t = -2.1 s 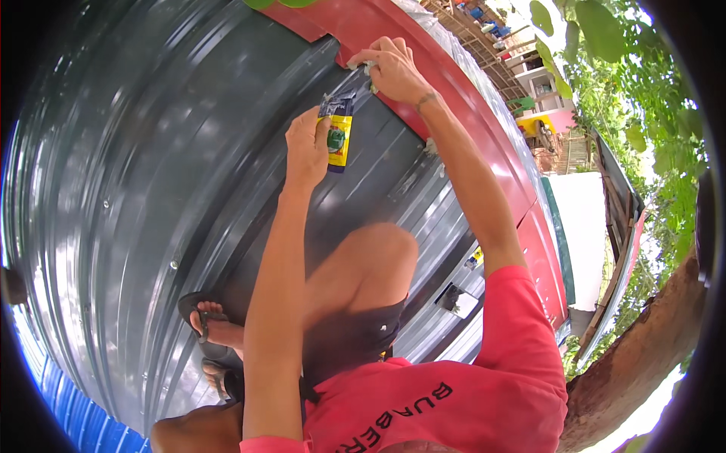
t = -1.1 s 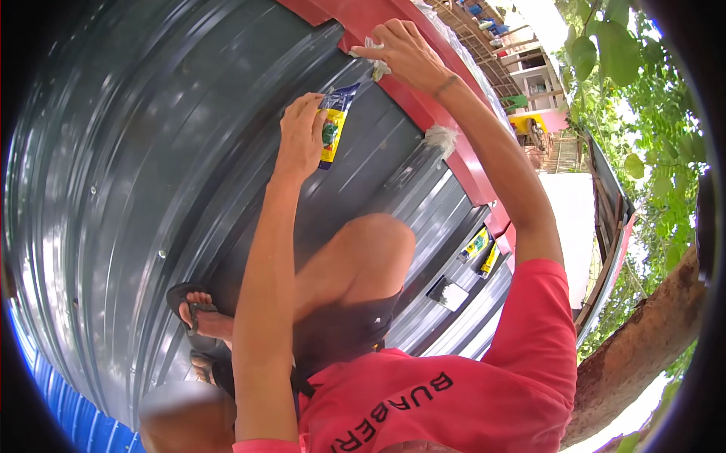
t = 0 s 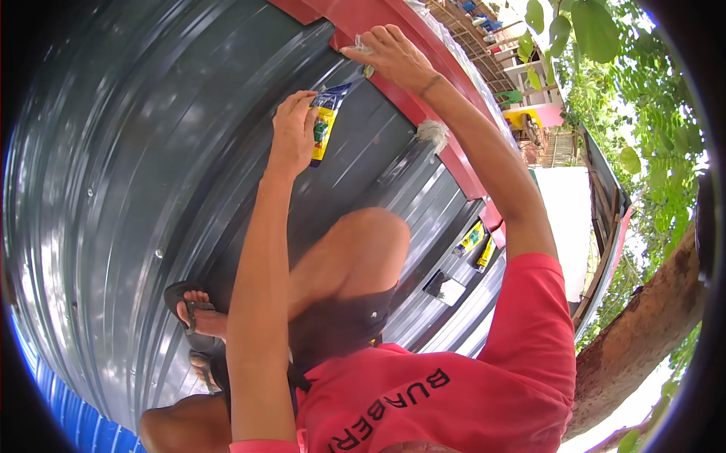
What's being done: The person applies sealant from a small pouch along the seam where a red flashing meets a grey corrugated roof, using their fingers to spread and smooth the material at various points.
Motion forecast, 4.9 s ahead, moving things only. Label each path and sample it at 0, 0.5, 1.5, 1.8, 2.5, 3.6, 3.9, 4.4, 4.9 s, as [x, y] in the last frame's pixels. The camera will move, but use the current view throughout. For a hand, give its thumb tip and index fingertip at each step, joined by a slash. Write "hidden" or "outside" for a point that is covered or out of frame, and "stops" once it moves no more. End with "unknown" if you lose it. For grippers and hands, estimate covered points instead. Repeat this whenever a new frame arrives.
right hand: [377, 59]/[345, 49] [399, 57]/[367, 43] [365, 64]/[348, 51] [357, 66]/[344, 55] [365, 70]/[337, 52] [376, 53]/[344, 45] [387, 32]/[359, 11] [395, 58]/[362, 45] [406, 64]/[373, 50]

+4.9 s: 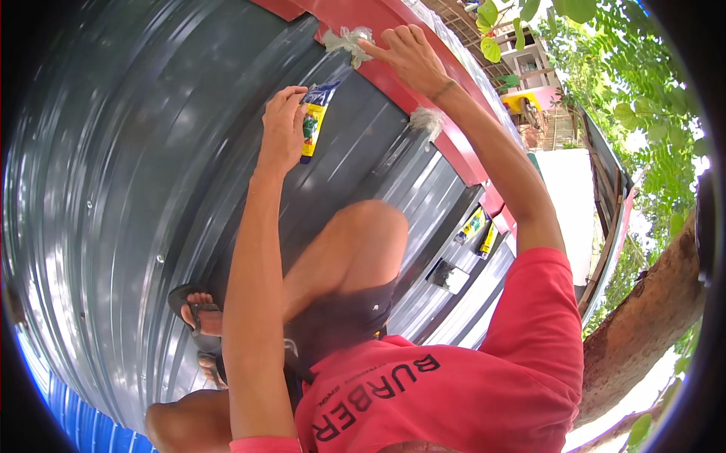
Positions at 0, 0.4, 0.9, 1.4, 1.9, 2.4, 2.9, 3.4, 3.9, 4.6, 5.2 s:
yellow and navy sealant pouch: [313, 122] [314, 121] [188, 140] [160, 129] [163, 170] [216, 164] [233, 110] [191, 133] [212, 132] [240, 139] [207, 122]
left hand: [305, 106]/[308, 95] [308, 104]/[309, 95] [168, 134]/[177, 126] [157, 125]/[175, 123] [168, 153]/[181, 142] [222, 185]/[237, 183] [225, 202]/[245, 196] [190, 188]/[214, 195] [197, 194]/[208, 210] [228, 200]/[224, 215] [194, 180]/[218, 192]
right hand: [396, 54]/[361, 42] [445, 61]/[423, 38] [220, 157]/[243, 93] [198, 178]/[219, 85] [222, 197]/[239, 99] [230, 147]/[269, 72] [223, 127]/[225, 97] [199, 185]/[200, 122] [213, 171]/[206, 125] [227, 132]/[234, 103] [204, 175]/[197, 141]

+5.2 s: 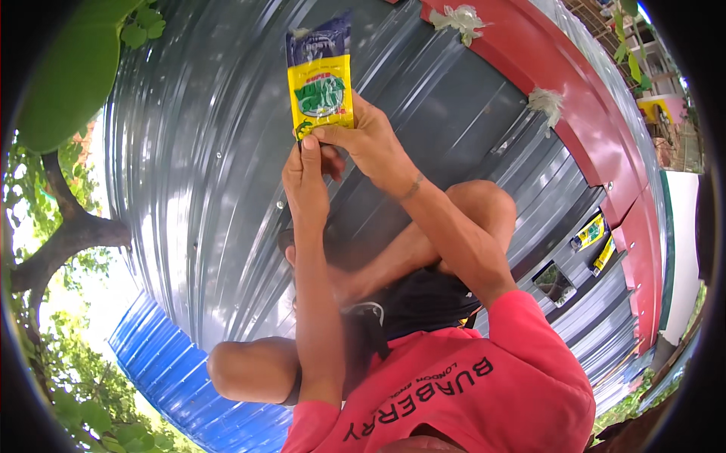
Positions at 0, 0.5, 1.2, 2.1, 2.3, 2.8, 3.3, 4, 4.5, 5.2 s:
yellow and navy sealant pouch: [320, 88] [332, 103] [329, 105] [323, 117] [337, 109] [343, 130] [328, 117] [343, 132] [308, 122] [321, 149]
left hand: [309, 136]/[332, 148] [335, 156]/[333, 177] [322, 146]/[337, 155] [321, 169]/[335, 186] [331, 155]/[342, 180] [337, 177]/[347, 198] [309, 151]/[345, 177] [338, 169]/[348, 195] [324, 157]/[338, 171] [338, 191]/[346, 212]
right hand: [316, 131]/[311, 103] [336, 110]/[361, 71] [326, 135]/[328, 79] [316, 148]/[311, 103] [318, 140]/[317, 121] [334, 112]/[338, 98] [310, 144]/[308, 139] [326, 107]/[333, 95] [318, 136]/[341, 84] [336, 110]/[366, 61]

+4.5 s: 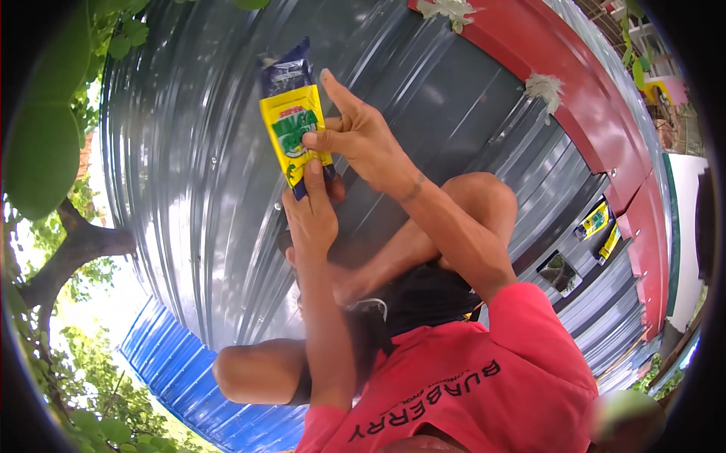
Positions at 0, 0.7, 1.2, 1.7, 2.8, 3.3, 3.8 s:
yellow and navy sealant pouch: [295, 125] [311, 152] [299, 173] [305, 170] stops
left hand: [314, 160]/[331, 172] [331, 193]/[342, 213] [305, 165]/[320, 167] [302, 169]/[313, 182] [300, 166]/[303, 164] [290, 159]/[294, 172] [295, 156]/[294, 164]
right hand: [306, 140]/[327, 82] [322, 111]/[352, 56] [306, 146]/[320, 77] [310, 161]/[314, 99] [314, 156]/[306, 105] [315, 137]/[302, 134] [314, 139]/[298, 142]

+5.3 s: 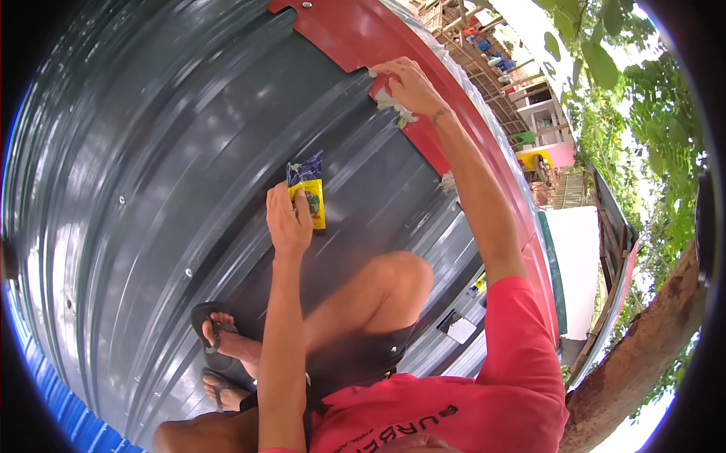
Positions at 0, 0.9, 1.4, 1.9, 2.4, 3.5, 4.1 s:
right hand: [392, 80]/[373, 71] [397, 86]/[371, 70] [412, 77]/[392, 59] [389, 76]/[365, 64] [403, 101]/[378, 79] [388, 84]/[368, 66] [384, 115]/[376, 85]

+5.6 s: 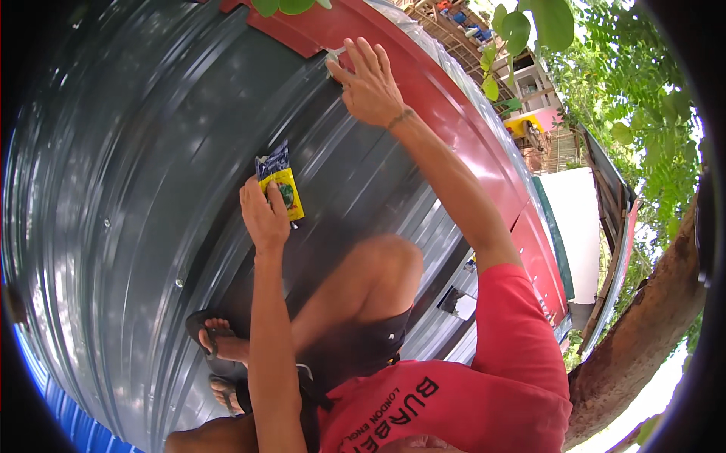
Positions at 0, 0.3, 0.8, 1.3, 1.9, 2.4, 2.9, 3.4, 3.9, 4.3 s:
yellow and navy sealant pouch: [281, 187] [285, 180] [286, 181] [195, 199] [231, 203] [231, 208] [238, 218] stops
left hand: [271, 181]/[264, 176] [276, 173]/[267, 172] [277, 175]/[267, 173] [179, 195]/[189, 187] [215, 198]/[219, 202] [216, 201]/[222, 212] [217, 200]/[220, 217] [220, 203]/[220, 216] [221, 202]/[221, 201] [220, 201]/[221, 201]
right hand: [344, 85]/[333, 60] [359, 71]/[335, 53] [410, 45]/[408, 17] [243, 163]/[260, 103] [230, 192]/[262, 127] [232, 197]/[256, 135] [232, 197]/[255, 127] [233, 200]/[250, 131] [243, 194]/[229, 179] [246, 191]/[231, 183]

